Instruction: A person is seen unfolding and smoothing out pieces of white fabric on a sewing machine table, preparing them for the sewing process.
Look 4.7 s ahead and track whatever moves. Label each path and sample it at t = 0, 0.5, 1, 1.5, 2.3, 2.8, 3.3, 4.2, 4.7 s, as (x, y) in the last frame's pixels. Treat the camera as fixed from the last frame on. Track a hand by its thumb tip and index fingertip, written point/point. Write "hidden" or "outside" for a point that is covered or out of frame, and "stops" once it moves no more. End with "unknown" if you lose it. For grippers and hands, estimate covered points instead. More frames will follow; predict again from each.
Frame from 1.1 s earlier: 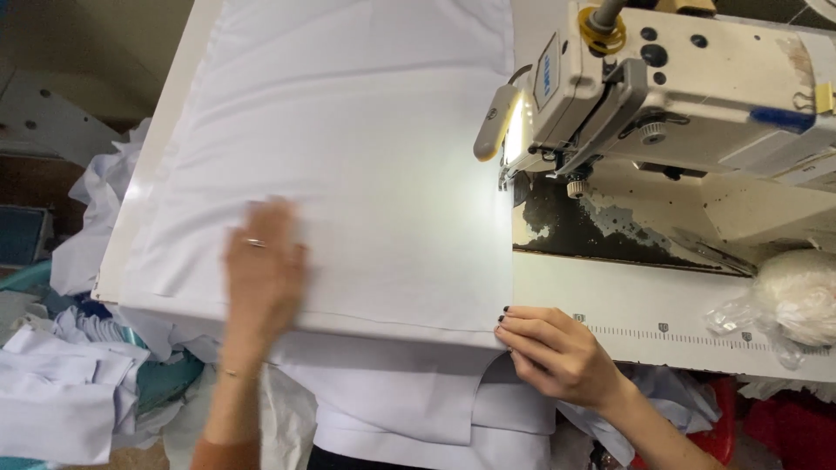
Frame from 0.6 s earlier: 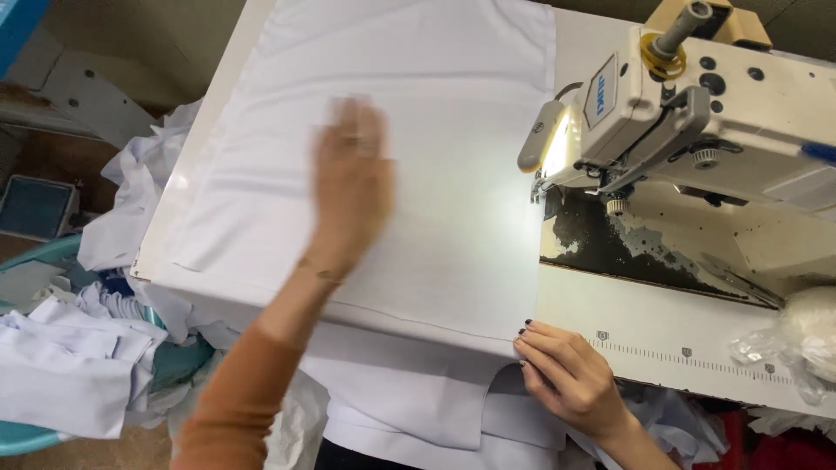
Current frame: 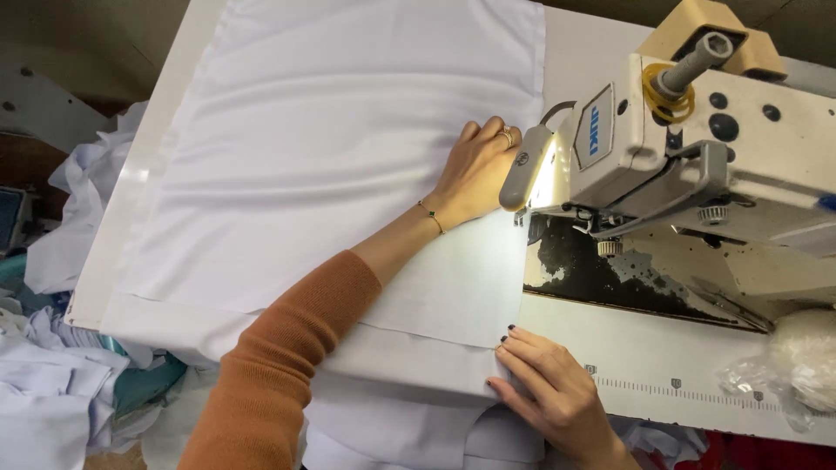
large white fabric panel: (340, 215) (344, 183) (354, 188) (351, 187) (351, 185) (341, 203) hidden hidden hidden
folded white fabric piece: hidden hidden (426, 432) (426, 432) (426, 432) (426, 432) (401, 441) outside (415, 453)
left hand: (504, 166)/(510, 168) (534, 114)/(523, 111) (504, 162)/(517, 147) (502, 249)/(513, 239) (499, 239)/(511, 231) (451, 284)/(453, 214) unknown
right hand: (493, 375)/(500, 352) (510, 305)/(515, 277) (517, 268)/(522, 244) (517, 265)/(522, 244) (574, 218)/(560, 223) (576, 266)/(558, 269) outside/(453, 468) outside (513, 462)/(511, 430)

